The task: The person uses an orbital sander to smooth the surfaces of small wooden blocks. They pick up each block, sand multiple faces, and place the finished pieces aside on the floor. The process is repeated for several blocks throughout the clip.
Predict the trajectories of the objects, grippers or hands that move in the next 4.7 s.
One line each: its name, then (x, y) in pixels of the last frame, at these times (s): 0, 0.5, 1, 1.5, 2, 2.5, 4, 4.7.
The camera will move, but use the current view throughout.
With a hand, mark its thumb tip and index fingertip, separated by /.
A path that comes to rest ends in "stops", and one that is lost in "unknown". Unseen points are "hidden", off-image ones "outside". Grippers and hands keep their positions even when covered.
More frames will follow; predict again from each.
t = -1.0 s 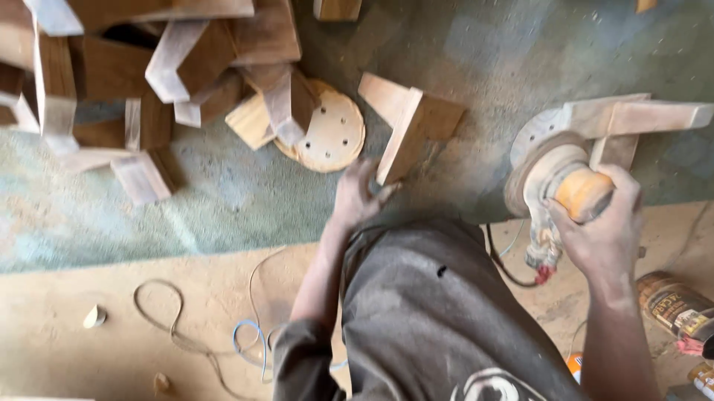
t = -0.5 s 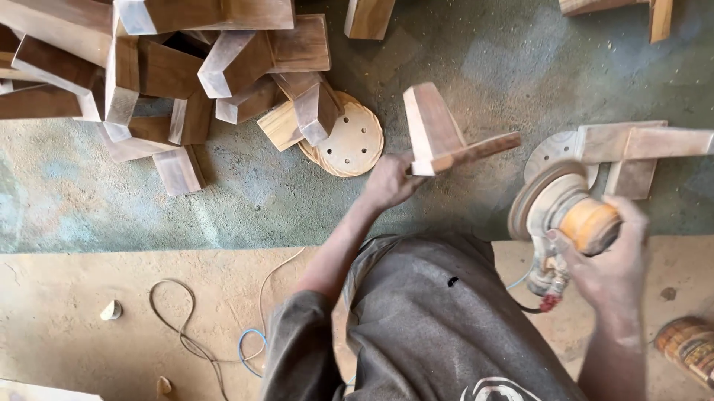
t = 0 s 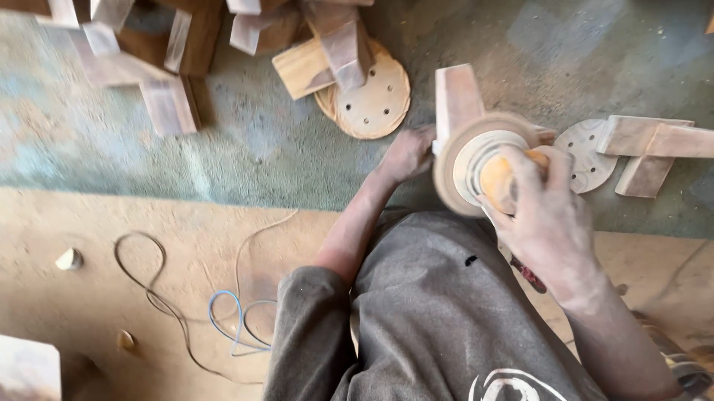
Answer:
orange orbital sander: (496, 170) (494, 162) (511, 172) (585, 183) (585, 210) (482, 170) (554, 160) (632, 172)
angled wooden furniture leg: (462, 106) (476, 100) (477, 118) (475, 138) (458, 142) (453, 111) (458, 149) (460, 138)
left hand: (440, 153)/(451, 132) (453, 156)/(460, 134) (448, 160)/(457, 138) (430, 164)/(439, 150) (420, 165)/(428, 146) (430, 158)/(431, 143) (424, 171)/(429, 155) (423, 165)/(430, 150)
right hand: (483, 206)/(511, 154) (490, 207)/(515, 156) (504, 216)/(528, 164) (570, 216)/(626, 170) (565, 233)/(638, 206) (476, 204)/(494, 161) (532, 190)/(594, 142) (613, 195)/(684, 160)

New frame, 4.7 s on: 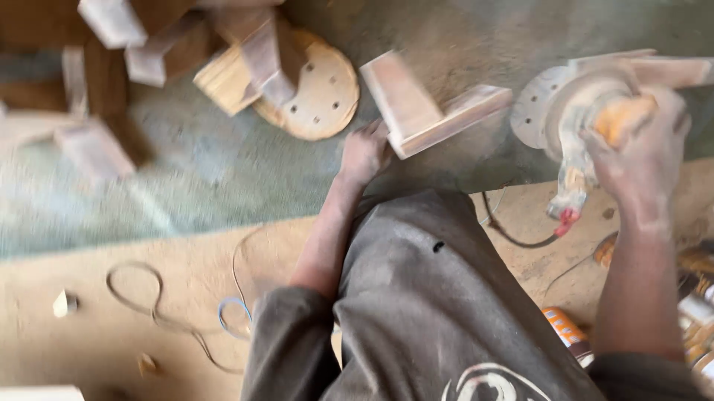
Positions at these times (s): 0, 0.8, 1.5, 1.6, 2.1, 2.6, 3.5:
orange orbital sander: (599, 117) (512, 184) (549, 172) (557, 177) (553, 134) (501, 117) (549, 159)
angled wooden furniture leg: (422, 111) (397, 93) (440, 127) (426, 126) (444, 88) (442, 64) (451, 81)
left hand: (391, 145)/(394, 129) (395, 142)/(387, 118) (395, 163)/(415, 125) (397, 162)/(409, 124) (441, 129)/(440, 87) (446, 117)/(443, 79) (441, 124)/(444, 74)
right hand: (584, 143)/(649, 97) (493, 202)/(548, 177) (531, 190)/(588, 168) (539, 193)/(595, 172) (540, 158)/(591, 102) (499, 146)/(510, 89) (541, 178)/(570, 137)

